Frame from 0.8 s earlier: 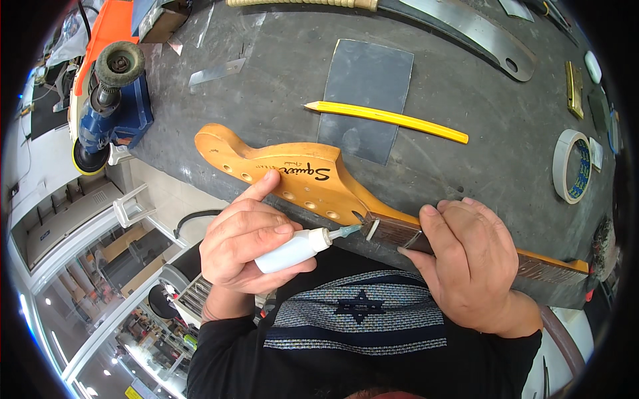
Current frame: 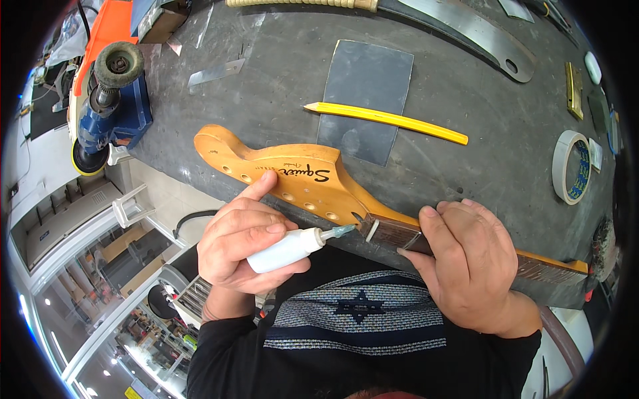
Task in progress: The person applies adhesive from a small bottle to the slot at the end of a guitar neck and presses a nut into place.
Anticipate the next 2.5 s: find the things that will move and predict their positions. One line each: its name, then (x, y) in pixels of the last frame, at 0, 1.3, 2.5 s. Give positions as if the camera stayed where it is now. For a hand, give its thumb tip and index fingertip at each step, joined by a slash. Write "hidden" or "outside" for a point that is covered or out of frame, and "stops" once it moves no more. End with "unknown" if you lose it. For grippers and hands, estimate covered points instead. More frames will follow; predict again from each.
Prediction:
wooden Squier guitar neck: (379, 224) (384, 211) (370, 248)
small white glue bottle: (286, 249) (166, 155) (153, 227)
left hand: (314, 262)/(283, 227) (156, 172)/(170, 144) (142, 245)/(150, 206)
right hand: (410, 249)/(426, 211) (422, 238)/(441, 187) (420, 246)/(426, 252)

